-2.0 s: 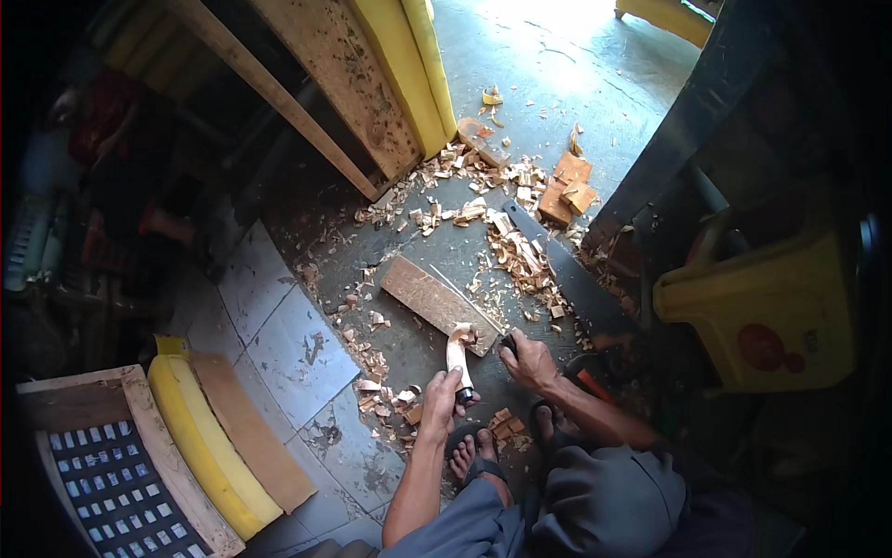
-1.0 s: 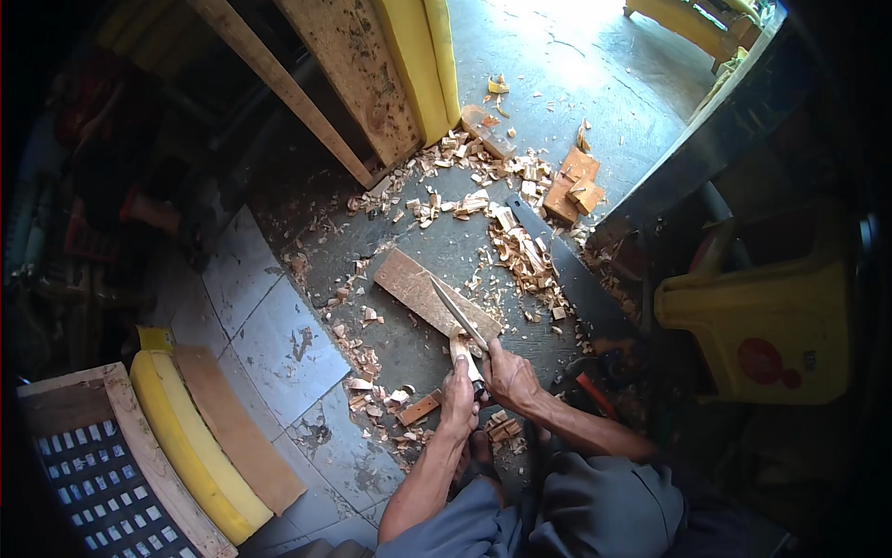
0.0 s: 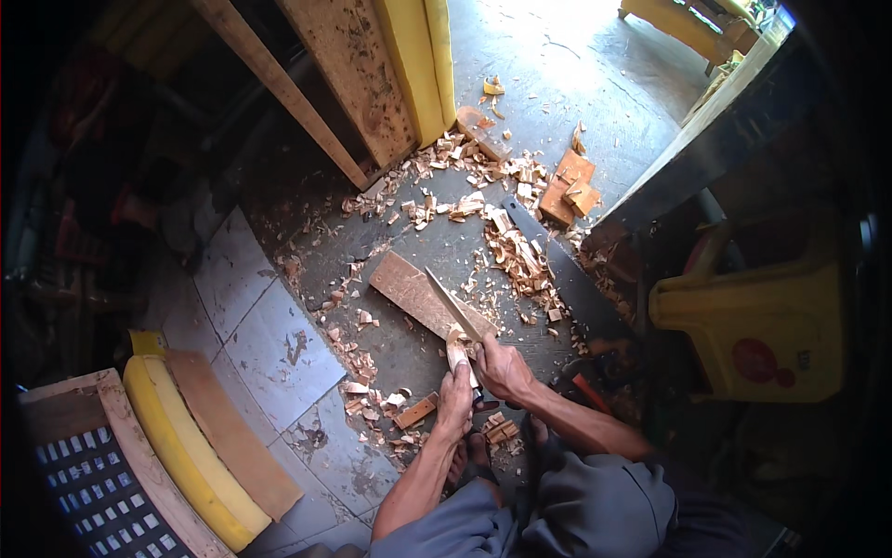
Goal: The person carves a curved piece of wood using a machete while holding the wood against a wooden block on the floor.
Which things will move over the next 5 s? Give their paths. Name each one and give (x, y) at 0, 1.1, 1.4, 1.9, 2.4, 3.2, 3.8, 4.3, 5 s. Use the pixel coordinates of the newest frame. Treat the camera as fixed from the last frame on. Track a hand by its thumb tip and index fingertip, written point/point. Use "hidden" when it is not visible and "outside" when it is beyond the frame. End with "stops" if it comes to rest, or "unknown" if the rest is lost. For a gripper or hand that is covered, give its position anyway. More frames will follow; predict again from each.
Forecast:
left hand: (459, 358)/(475, 374) (455, 355)/(467, 366) (465, 356)/(474, 373) (462, 360)/(473, 372) (458, 361)/(471, 371) (454, 357)/(469, 373) (445, 346)/(461, 368) (445, 351)/(459, 363) (435, 342)/(452, 361)

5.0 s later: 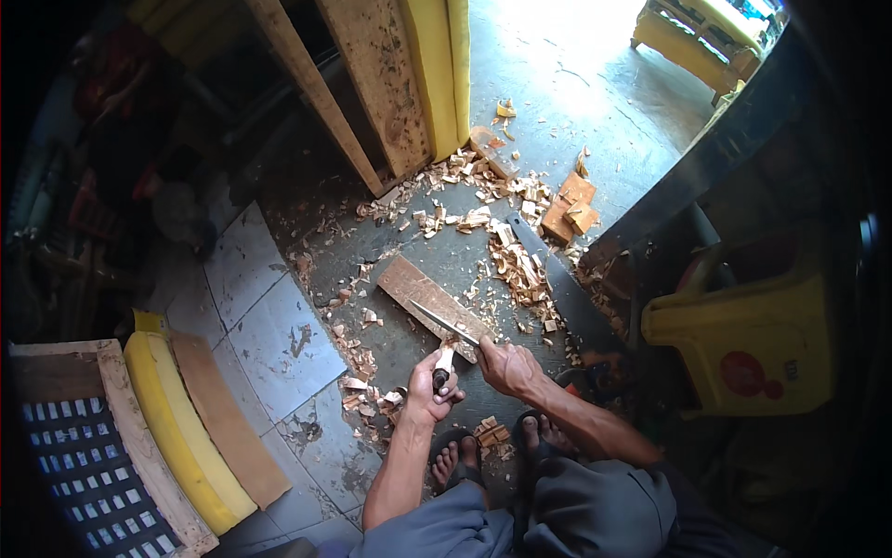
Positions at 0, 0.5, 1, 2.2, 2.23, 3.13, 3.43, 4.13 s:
machete: (449, 325) (448, 332) (456, 329) (456, 327) (455, 328) (451, 349) (457, 348) (479, 305)
left hand: (437, 348)/(452, 367) (444, 354)/(457, 371) (445, 355)/(459, 366) (460, 367)/(468, 379) (460, 368)/(467, 380) (451, 356)/(457, 378) (454, 351)/(464, 378) (413, 374)/(437, 359)
right hand: (480, 352)/(489, 350) (477, 359)/(485, 357) (481, 358)/(488, 354) (474, 359)/(484, 365) (472, 358)/(482, 364) (497, 383)/(491, 362) (482, 370)/(484, 356) (493, 368)/(489, 336)

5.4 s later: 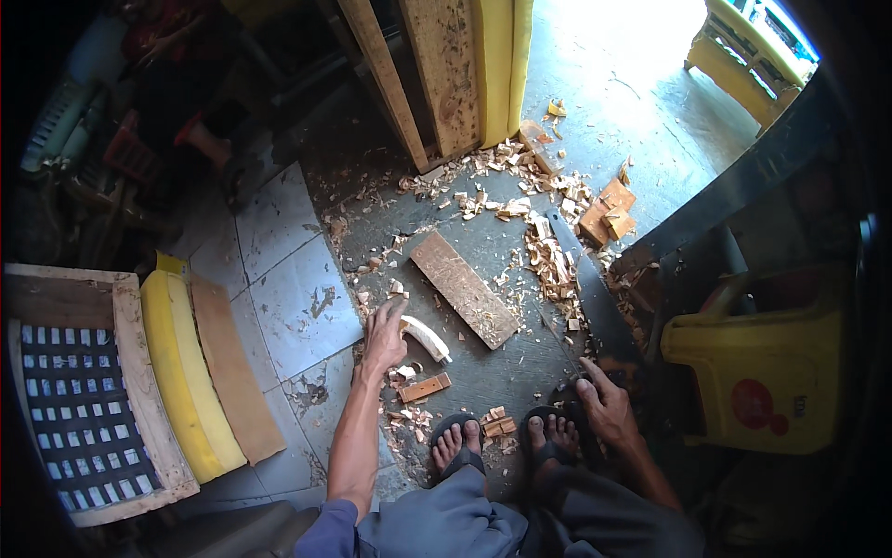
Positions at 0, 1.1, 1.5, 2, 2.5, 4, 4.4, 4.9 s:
curved wooden handle with metal ferrule: (422, 335) (453, 315) (451, 325) stops
machete: (566, 354) (489, 384) (490, 389) (495, 395) (504, 386) (497, 402) (498, 400) (501, 394)
left hand: (398, 337)/(399, 303) (477, 383)/(472, 326) (481, 384)/(471, 355) (486, 389)/(468, 346) (489, 382)/(469, 348) (487, 393)/(473, 363) (486, 389)/(474, 349) (484, 389)/(472, 360)
right hand: (582, 384)/(585, 362) (525, 410)/(528, 429) (523, 413)/(536, 437) (530, 418)/(543, 446) (531, 413)/(544, 436) (530, 425)/(546, 450) (531, 423)/(544, 447) (530, 419)/(541, 438)

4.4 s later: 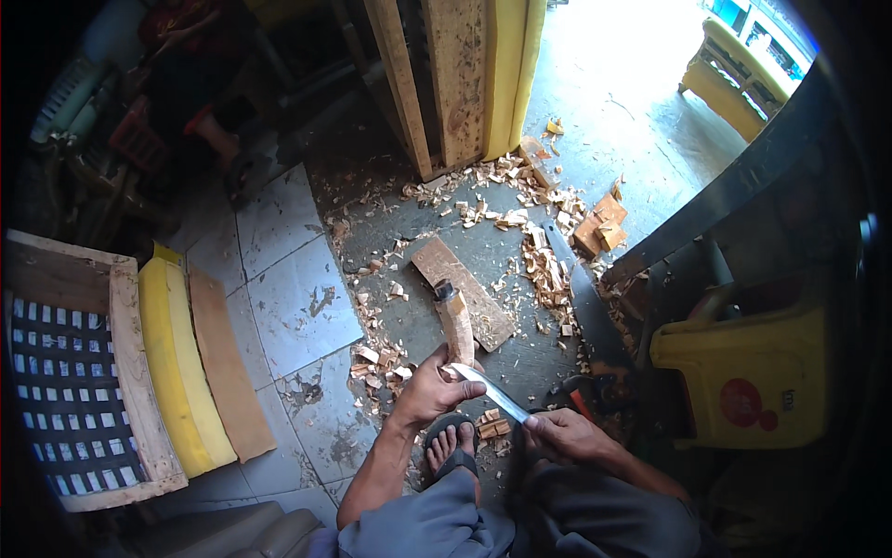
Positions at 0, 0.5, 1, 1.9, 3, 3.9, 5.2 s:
curved wooden handle with metal ferrule: (456, 326) (455, 323) (454, 319) (464, 324) (459, 329) (464, 345) (477, 357)
left hand: (486, 382)/(474, 345) (483, 383)/(471, 356) (485, 388)/(473, 340) (488, 383)/(474, 350) (480, 391)/(466, 347) (483, 398)/(460, 345) (481, 408)/(467, 341)
right hand: (528, 416)/(540, 441) (527, 413)/(537, 433) (530, 419)/(541, 450) (528, 414)/(543, 447) (531, 423)/(544, 450) (527, 424)/(540, 450) (535, 424)/(556, 455)

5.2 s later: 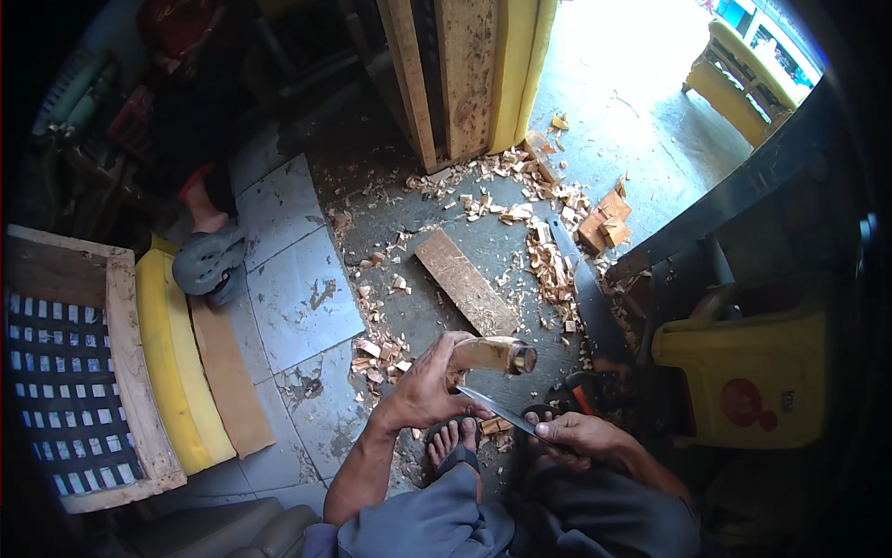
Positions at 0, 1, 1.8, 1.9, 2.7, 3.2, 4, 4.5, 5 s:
curved wooden handle with metal ferrule: (484, 354) (493, 362) (493, 354) (494, 359) (491, 359) (489, 363) (494, 357) (479, 325) (487, 343)
machete: (500, 410) (504, 407) (503, 404) (502, 410) (502, 407) (500, 411) (505, 408) (509, 386) (509, 402)
left hand: (487, 407)/(473, 338) (489, 409)/(481, 344) (482, 409)/(475, 335) (479, 415)/(479, 341) (489, 407)/(471, 344) (484, 411)/(464, 349) (489, 404)/(475, 347) (495, 374)/(475, 343) (503, 397)/(485, 347)
right hand: (540, 423)/(560, 455) (541, 419)/(561, 453) (542, 419)/(558, 451) (540, 422)/(560, 454) (539, 420)/(551, 451) (535, 423)/(558, 456) (541, 420)/(555, 451) (538, 411)/(542, 433) (544, 413)/(558, 446)

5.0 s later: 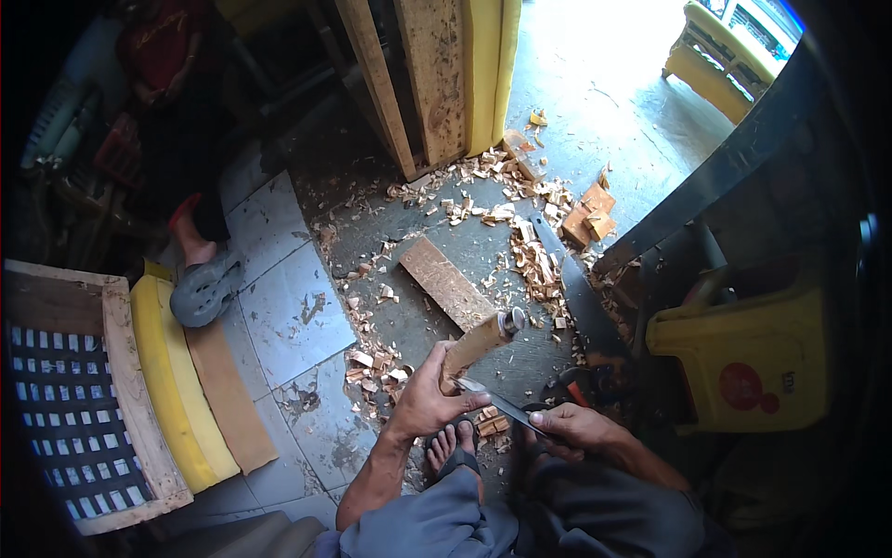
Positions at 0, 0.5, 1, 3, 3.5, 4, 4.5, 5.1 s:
curved wooden handle with metal ferrule: (472, 346) (462, 334) (461, 333) (438, 314) (440, 314) (449, 323) (475, 338) (462, 349)
machete: (500, 403) (496, 398) (496, 394) (494, 375) (494, 377) (539, 330) (530, 308) (536, 305)
left hand: (491, 399)/(471, 351) (482, 386)/(468, 355) (480, 385)/(467, 360) (479, 361)/(465, 334) (473, 370)/(460, 344) (422, 347)/(475, 329) (467, 356)/(493, 329) (452, 354)/(460, 336)
right hand: (536, 412)/(553, 444) (532, 408)/(548, 441) (529, 406)/(542, 435) (519, 396)/(525, 420) (524, 396)/(535, 423) (524, 385)/(536, 388) (510, 378)/(512, 359) (525, 357)/(515, 359)

